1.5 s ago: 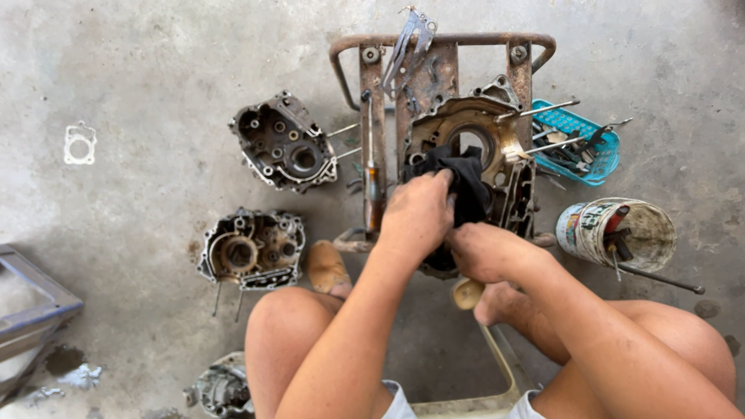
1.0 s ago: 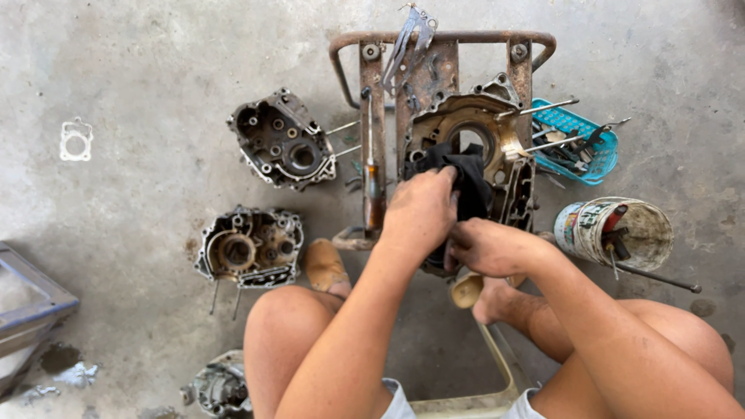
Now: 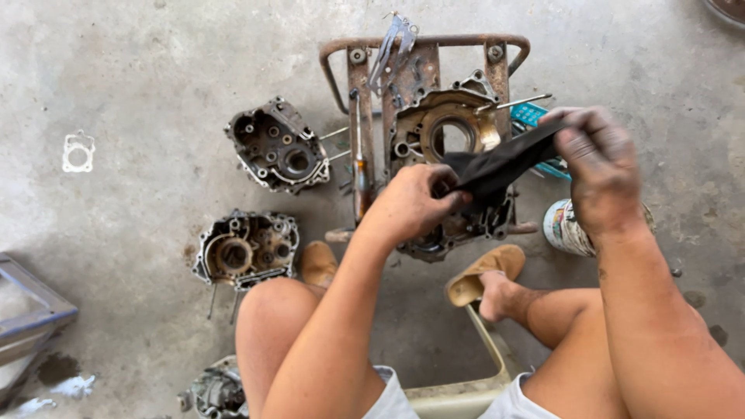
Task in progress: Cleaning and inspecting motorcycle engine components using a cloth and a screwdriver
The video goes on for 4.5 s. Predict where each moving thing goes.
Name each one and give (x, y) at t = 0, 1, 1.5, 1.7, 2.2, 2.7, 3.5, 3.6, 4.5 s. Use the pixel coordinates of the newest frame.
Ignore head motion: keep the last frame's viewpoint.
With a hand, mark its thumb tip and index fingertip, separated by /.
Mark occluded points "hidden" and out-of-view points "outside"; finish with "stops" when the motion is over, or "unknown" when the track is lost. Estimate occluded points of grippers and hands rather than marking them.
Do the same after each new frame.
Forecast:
black cloth rag: (503, 163) (433, 260) (446, 241) (443, 266) (434, 256) (438, 248) (425, 243) (427, 243) (440, 250)
left hand: (456, 201)/(451, 198) (409, 228)/(403, 226) (407, 233)/(396, 236) (403, 225)/(391, 229) (401, 225)/(394, 227) (403, 229)/(402, 225) (400, 228)/(393, 228) (401, 227)/(394, 228) (404, 225)/(399, 224)
right hand: (562, 139)/(568, 136) (416, 238)/(418, 231) (444, 242)/(446, 235) (428, 235)/(429, 231) (420, 229)/(424, 226) (424, 228)/(426, 219) (418, 224)/(426, 222) stops

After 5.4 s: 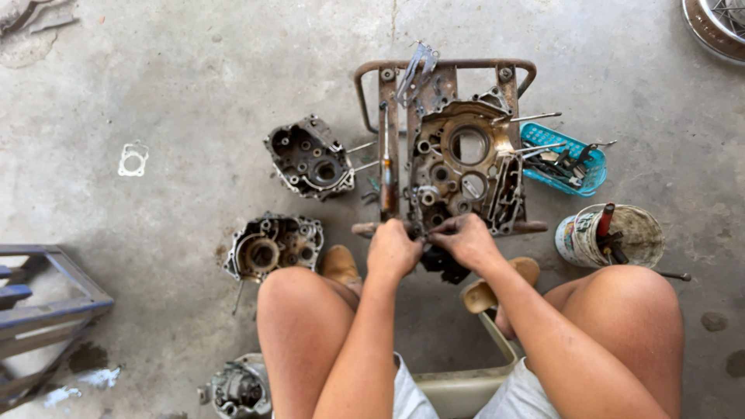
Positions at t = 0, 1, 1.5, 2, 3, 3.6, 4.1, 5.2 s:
black cloth rag: (443, 263) (423, 234) (423, 232) (424, 232) (442, 248) (440, 247) (447, 252) (445, 249)
right hand: (435, 238)/(439, 233) (418, 232)/(424, 219) (416, 236)/(426, 222) (417, 236)/(427, 223) (434, 225)/(435, 217) (431, 226)/(432, 219) (424, 228)/(431, 224) (430, 224)/(430, 217)

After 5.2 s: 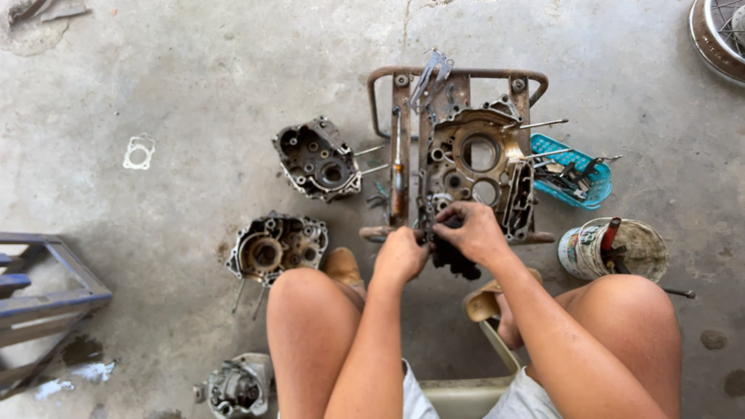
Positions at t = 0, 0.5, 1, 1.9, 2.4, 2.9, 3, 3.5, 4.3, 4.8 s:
black cloth rag: (453, 256) (448, 260) (446, 261) (447, 258) (462, 261) (479, 231) (455, 233) (469, 250) (467, 239) (467, 240)
left hand: (428, 247)/(425, 249) (423, 250)/(424, 251) (419, 252)/(422, 252) (428, 247)/(421, 253) (422, 230)/(417, 228) (426, 233)/(417, 228) (427, 234)/(419, 231) (432, 240)/(420, 236) (425, 235)/(421, 232) (426, 223)/(419, 222)
right hand: (438, 230)/(438, 223) (428, 234)/(430, 231) (428, 235)/(431, 233) (434, 234)/(433, 229) (464, 221)/(476, 225) (472, 199)/(468, 197) (443, 217)/(441, 204) (433, 242)/(427, 223) (436, 249)/(432, 226) (484, 201)/(492, 189)

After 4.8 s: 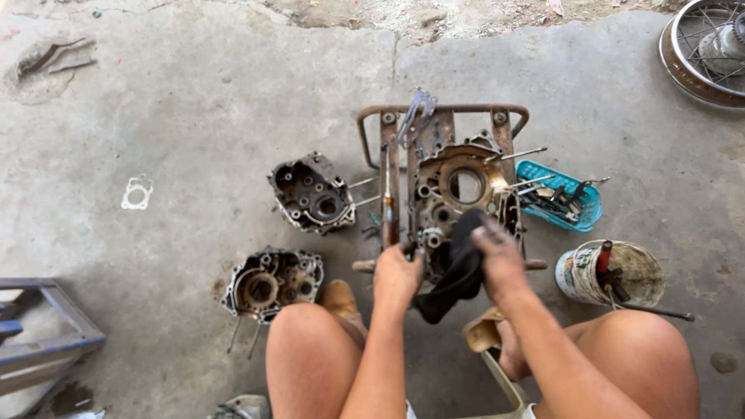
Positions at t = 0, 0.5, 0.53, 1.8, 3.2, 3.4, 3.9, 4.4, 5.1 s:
black cloth rag: (460, 268) (466, 220) (468, 222) (455, 249) (490, 265) (448, 283) (442, 297) (437, 298) (439, 284)
left hand: (417, 252)/(412, 251) (418, 251)/(407, 233) (419, 250)/(408, 233) (430, 243)/(446, 222) (438, 270)/(444, 236) (452, 267)/(443, 235) (450, 261)/(441, 232) stops
right hand: (474, 229)/(480, 216) (451, 252)/(435, 233) (450, 255)/(435, 236) (451, 266)/(457, 227) (486, 302)/(497, 261) (444, 326)/(441, 290) (439, 321)/(432, 294) (437, 326)/(426, 304) (433, 320)/(428, 306)

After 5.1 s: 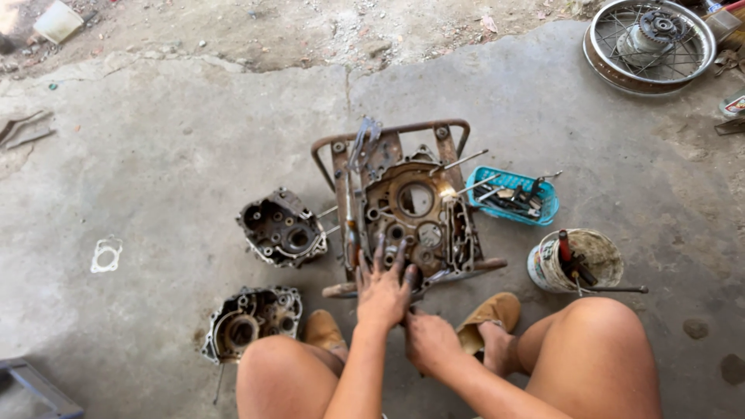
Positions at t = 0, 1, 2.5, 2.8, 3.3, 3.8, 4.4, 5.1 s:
black cloth rag: (413, 298) (454, 306) (432, 337) (446, 265) (479, 241) (457, 290) (449, 290) (462, 260)
large brown-stained crankcase half with two long studs: (419, 220) (419, 220) (419, 220) (419, 220) (419, 220) (413, 219) (410, 222) (399, 208)
left hand: (414, 271)/(402, 244) (414, 269)/(402, 240) (411, 271)/(399, 245) (412, 265)/(402, 243) (412, 270)/(399, 243) (438, 295)/(433, 272) (433, 287)/(439, 279) (440, 241)/(428, 220)
right hand: (412, 335)/(406, 321) (444, 322)/(425, 287) (422, 319)/(417, 306) (444, 282)/(446, 265) (460, 257)/(487, 238) (436, 249)/(453, 258) (442, 255)/(451, 254) (441, 243)/(456, 244)

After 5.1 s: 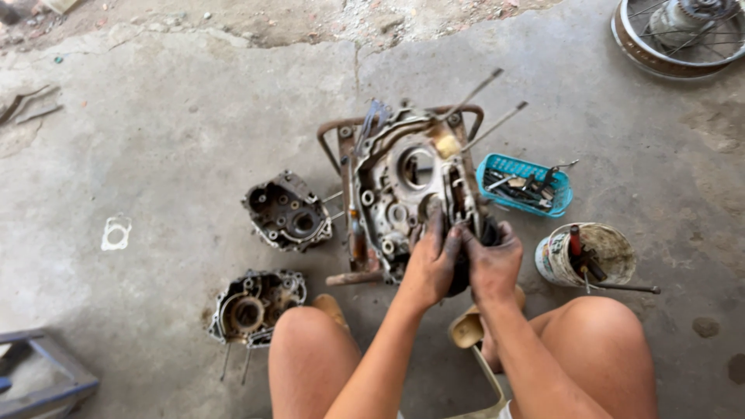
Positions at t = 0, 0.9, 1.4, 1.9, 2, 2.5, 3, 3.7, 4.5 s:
black cloth rag: (477, 248) (448, 253) (435, 260) (440, 257) (441, 255) (450, 221) (442, 228) (443, 259) (445, 234)
large brown-stained crankcase half with two long studs: (416, 196) (426, 216) (414, 221) stops
left hand: (457, 229)/(444, 205) (436, 235)/(430, 214) (420, 242)/(415, 231) (420, 238)/(415, 230) (420, 239)/(415, 229) (419, 245)/(404, 228) (441, 269)/(409, 220) (441, 269)/(407, 224) (441, 275)/(408, 221)
right hand: (456, 229)/(472, 232) (416, 262)/(445, 261) (415, 268)/(438, 276) (421, 257)/(433, 261) (416, 257)/(432, 259) (440, 227)/(442, 226) (429, 237)/(447, 245) (432, 265)/(446, 282) (434, 237)/(454, 252)

